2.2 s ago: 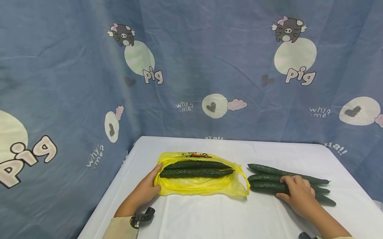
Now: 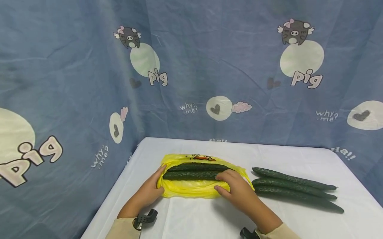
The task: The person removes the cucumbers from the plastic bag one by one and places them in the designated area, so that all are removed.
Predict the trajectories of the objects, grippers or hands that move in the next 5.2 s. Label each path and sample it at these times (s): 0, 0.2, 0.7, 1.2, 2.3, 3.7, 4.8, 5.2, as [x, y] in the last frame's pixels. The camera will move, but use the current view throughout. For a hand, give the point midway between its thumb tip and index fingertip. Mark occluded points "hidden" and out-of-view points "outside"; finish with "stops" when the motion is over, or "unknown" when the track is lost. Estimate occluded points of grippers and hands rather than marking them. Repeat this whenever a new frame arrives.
long dark green cucumber: [199, 176] [199, 176] [199, 176] [200, 175] [199, 177] [190, 178] [217, 183] [238, 190]
right hand: [209, 183] [202, 180] [190, 176] [182, 176] [185, 176] [177, 177] [207, 185] [225, 190]

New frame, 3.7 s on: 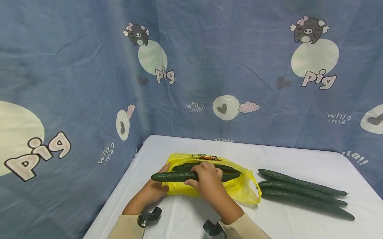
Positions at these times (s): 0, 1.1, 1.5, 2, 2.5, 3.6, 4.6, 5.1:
long dark green cucumber: [195, 177] [223, 184] [244, 192] [267, 199] [298, 205] [318, 211] [319, 213] [319, 214]
right hand: [182, 176] [212, 185] [230, 192] [252, 198] [278, 204] [297, 206] [295, 208] [279, 197]

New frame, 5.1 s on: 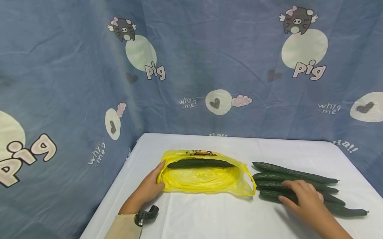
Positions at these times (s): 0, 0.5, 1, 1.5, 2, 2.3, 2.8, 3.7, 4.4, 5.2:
dark green cucumber: [200, 163] [200, 163] [200, 163] [200, 163] [201, 163] [201, 162] [201, 163] [197, 166] [187, 171] [203, 179]
right hand: [272, 189] [241, 180] [210, 175] [192, 167] [185, 164] [183, 163] [186, 163] [182, 165] [172, 174] [187, 182]

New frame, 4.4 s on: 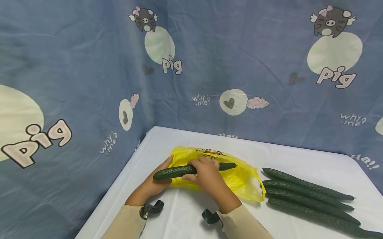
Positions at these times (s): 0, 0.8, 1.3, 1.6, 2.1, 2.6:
dark green cucumber: [195, 169] [212, 180] [236, 191] [254, 197] [285, 212] [315, 218]
right hand: [180, 171] [195, 182] [217, 190] [231, 195] [260, 205] [288, 208]

